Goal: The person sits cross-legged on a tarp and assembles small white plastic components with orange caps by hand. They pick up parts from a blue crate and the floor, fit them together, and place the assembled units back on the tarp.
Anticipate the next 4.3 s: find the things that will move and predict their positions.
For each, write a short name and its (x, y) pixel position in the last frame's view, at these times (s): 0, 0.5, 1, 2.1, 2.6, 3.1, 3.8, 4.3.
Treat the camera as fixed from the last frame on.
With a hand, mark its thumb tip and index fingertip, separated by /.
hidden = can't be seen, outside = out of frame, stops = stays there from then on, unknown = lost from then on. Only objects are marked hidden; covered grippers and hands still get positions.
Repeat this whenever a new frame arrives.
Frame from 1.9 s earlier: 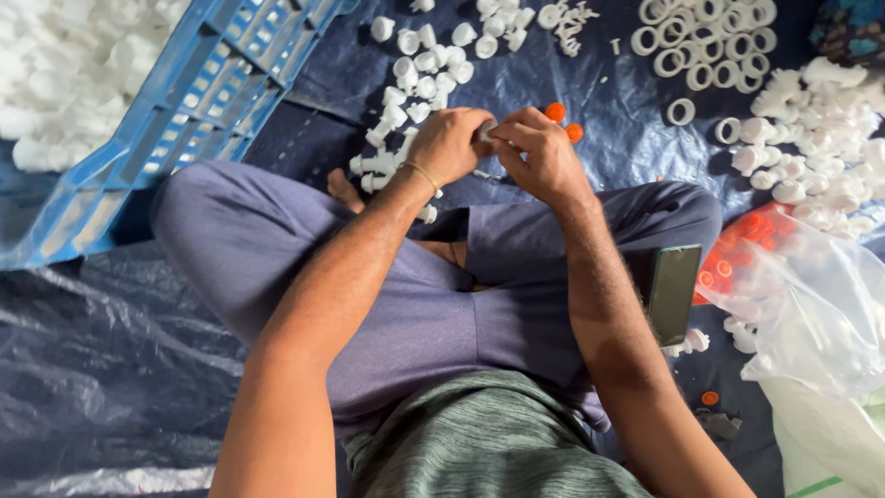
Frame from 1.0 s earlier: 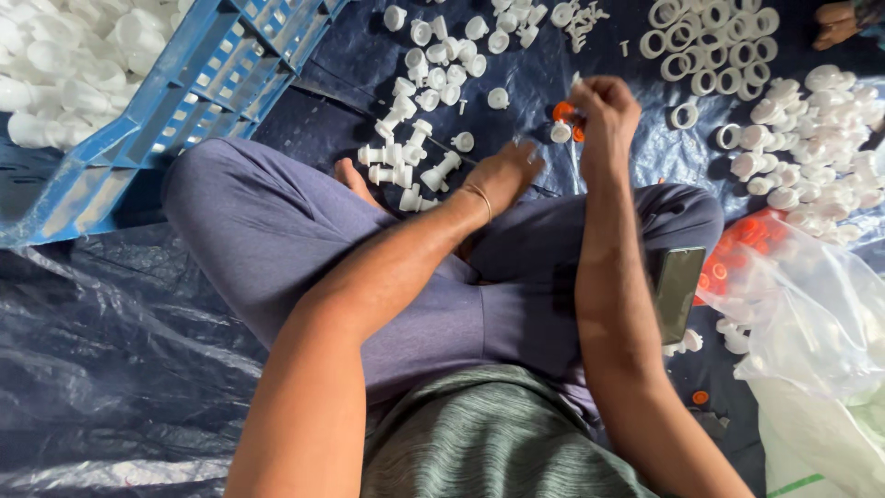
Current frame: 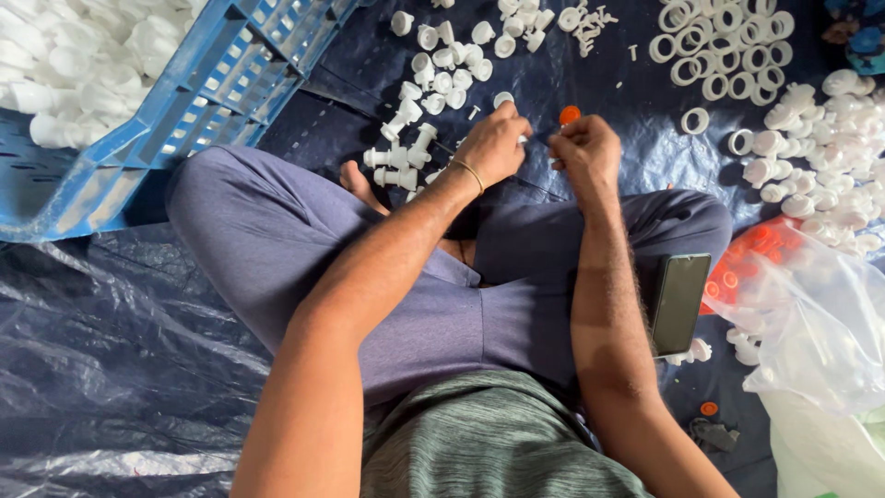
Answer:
white plastic cap: hidden hidden (522, 121) (519, 100) (504, 104) stops
white plastic cap: (556, 149) (566, 131) hidden hidden hidden hidden hidden hidden
left hand: (521, 137)/(529, 132) (488, 91)/(491, 78) (533, 123)/(532, 100) (512, 102)/(514, 80) (475, 76)/(479, 72) (482, 84)/(487, 71) (512, 90)/(519, 65) (503, 79)/(516, 45)
right hand: (553, 137)/(563, 132) (565, 132)/(577, 121) (563, 81)/(566, 86) (524, 90)/(536, 86) (546, 58)/(557, 50) (583, 29)/(589, 28) (526, 94)/(525, 92) (513, 87)/(530, 76)

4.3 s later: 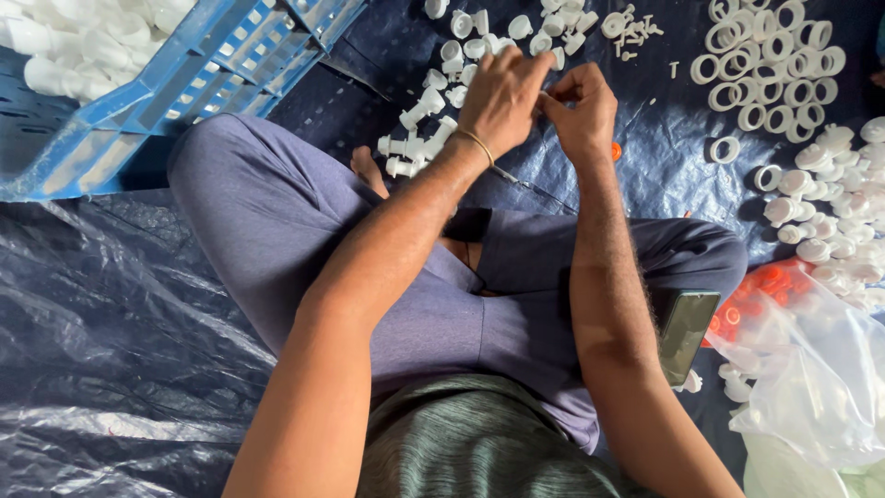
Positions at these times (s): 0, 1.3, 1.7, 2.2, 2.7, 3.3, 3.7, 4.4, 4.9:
white plastic tap body: hidden hidden hidden (460, 199) (478, 188) (505, 187) (530, 186) (536, 175) (482, 99)
orange round seal: (615, 151) (615, 151) (615, 151) (615, 151) (601, 157) (611, 147) (548, 176) (543, 161) (481, 74)
white plastic cap: hidden (559, 128) (554, 154) (547, 149) (560, 102) stops
left hand: (527, 88)/(546, 55) (556, 123)/(561, 116) (554, 154)/(562, 148) (474, 155)/(472, 152) (465, 219)/(473, 205) (497, 199)/(496, 197) (535, 205)/(532, 174) (551, 189)/(551, 167) (487, 64)/(495, 67)
right hand: (536, 98)/(556, 89) (570, 135)/(565, 138) (566, 161)/(562, 163) (550, 156)/(565, 155) (610, 164)/(620, 162) (607, 167)/(615, 162) (554, 197)/(561, 185) (568, 186)/(564, 178) (481, 171)/(485, 143)

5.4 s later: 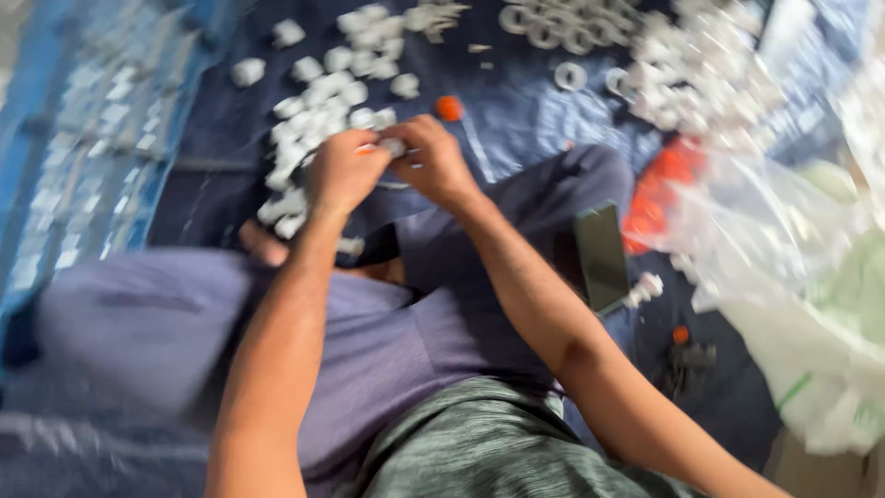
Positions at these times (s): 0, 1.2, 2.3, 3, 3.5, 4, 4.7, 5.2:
white plastic tap body: hidden (379, 135) (361, 127) (406, 147) (414, 155) (424, 161) (401, 148) (412, 160)
orange round seal: (365, 147) (381, 134) hidden hidden hidden hidden hidden hidden
white plastic ring: (570, 76) (570, 76) (567, 70) (438, 130) (436, 143) (437, 156) (416, 142) (418, 152)
white plastic cap: (393, 145) (404, 122) (380, 120) (434, 132) (441, 144) (434, 143) (424, 142) hidden
left hand: (391, 148)/(382, 143) (405, 144)/(385, 123) (385, 126)/(371, 114) (428, 159)/(413, 130) (428, 165)/(414, 132) (424, 169)/(419, 134) (417, 159)/(400, 119) (417, 169)/(409, 131)
right hand: (397, 164)/(386, 136) (414, 126)/(420, 120) (502, 63)/(537, 45) (439, 128)/(435, 120) (432, 158)/(434, 132) (438, 145)/(434, 156) (453, 129)/(436, 162) (418, 160)/(422, 149)

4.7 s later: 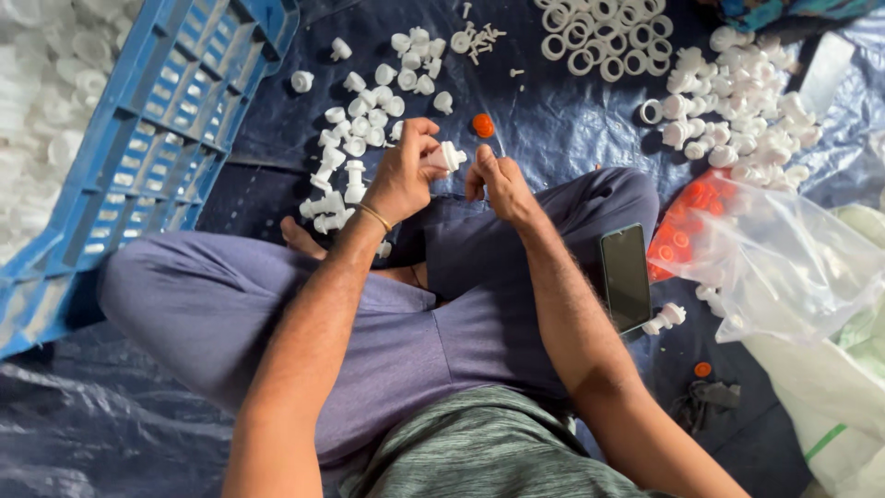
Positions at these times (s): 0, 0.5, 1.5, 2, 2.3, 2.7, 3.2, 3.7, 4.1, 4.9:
white plastic tap body: (436, 159) (444, 172) (448, 185) (446, 199) (514, 139) hidden hidden hidden hidden hidden
white plastic tap body: (382, 249) (382, 249) (382, 249) (382, 249) (382, 249) (382, 249) (401, 228) (422, 206) (432, 194) (436, 175)
orange round seal: (483, 125) (483, 125) (483, 125) (483, 125) (483, 125) (483, 125) (483, 125) (482, 126) (461, 159) (448, 173)
white plastic ring: (449, 156) (455, 167) (466, 184) (507, 148) (529, 128) hidden hidden hidden hidden hidden
white plastic cap: (458, 156) hidden hidden hidden (511, 119) hidden hidden hidden hidden hidden
left hand: (450, 171)/(437, 132) (449, 180)/(445, 144) (440, 191)/(432, 151) (433, 202)/(447, 134) (450, 180)/(417, 102) (358, 150)/(348, 138) (388, 244)/(384, 241) (417, 209)/(416, 192) (427, 204)/(431, 181) (448, 184)/(440, 153)
right hand: (487, 145)/(468, 177) (450, 172)/(455, 163) (453, 155)/(448, 167) (445, 167)/(434, 179) (551, 136)/(516, 133) (530, 127)/(507, 148) (471, 151)/(480, 140) (475, 130)/(485, 115) (461, 166)/(464, 149) (451, 182)/(456, 163)

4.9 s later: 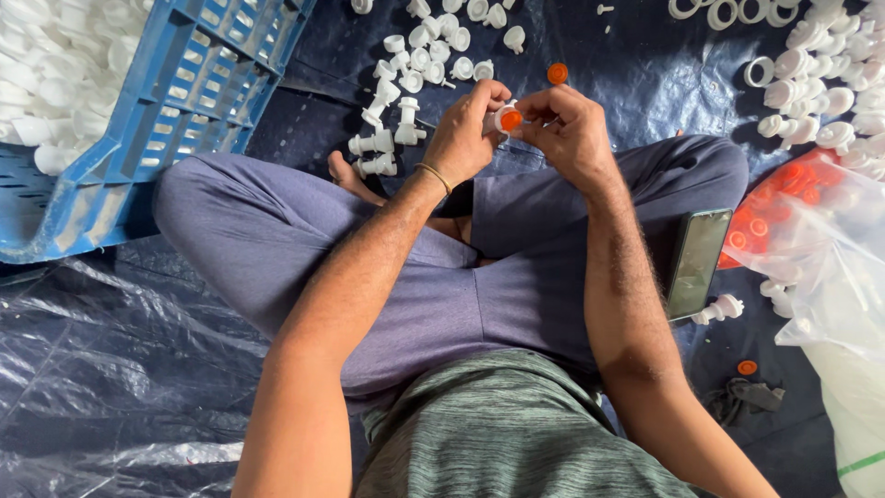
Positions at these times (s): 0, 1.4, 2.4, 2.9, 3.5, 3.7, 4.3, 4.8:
white plastic tap body: (498, 122) (458, 68) (478, 95) (499, 113) (495, 86) (495, 83) (485, 99) (492, 105)
orange round seal: (510, 120) (458, 61) hidden hidden hidden hidden hidden hidden
white plastic cap: (514, 39) (514, 39) (509, 89) (507, 112) (506, 87) (506, 86) (499, 96) (498, 104)
bunch of white plastic rings: hidden hidden hidden hidden hidden outside (594, 60) (572, 88)
left hand: (507, 134)/(504, 96) (470, 80)/(468, 48) (516, 101)/(503, 95) (530, 138)/(519, 80) (518, 102)/(500, 74) (519, 101)/(502, 74) (514, 114)/(494, 81) (511, 121)/(496, 90)
right hand: (512, 132)/(521, 109) (528, 67)/(534, 35) (521, 101)/(526, 93) (516, 113)/(520, 106) outside outside (569, 83)/(567, 51) (555, 110)/(553, 85)

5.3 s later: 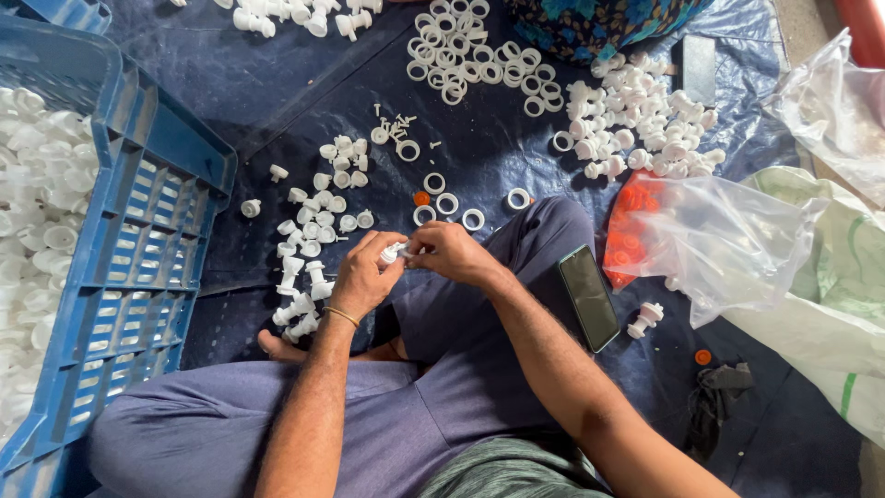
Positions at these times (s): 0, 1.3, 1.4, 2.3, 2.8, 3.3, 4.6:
white plastic tap body: (389, 256) (395, 248) (404, 257) (405, 256) (399, 256) (395, 265) (409, 267)
left hand: (401, 259)/(403, 238) (409, 262)/(390, 223) (416, 266)/(391, 224) (415, 276)/(388, 220) (412, 261)/(384, 230) (395, 257)/(393, 248) (411, 271)/(392, 237)
right hand: (409, 262)/(413, 249) (397, 251)/(398, 240) (396, 243)/(406, 247) (407, 246)/(418, 256) (407, 249)/(405, 245) stops

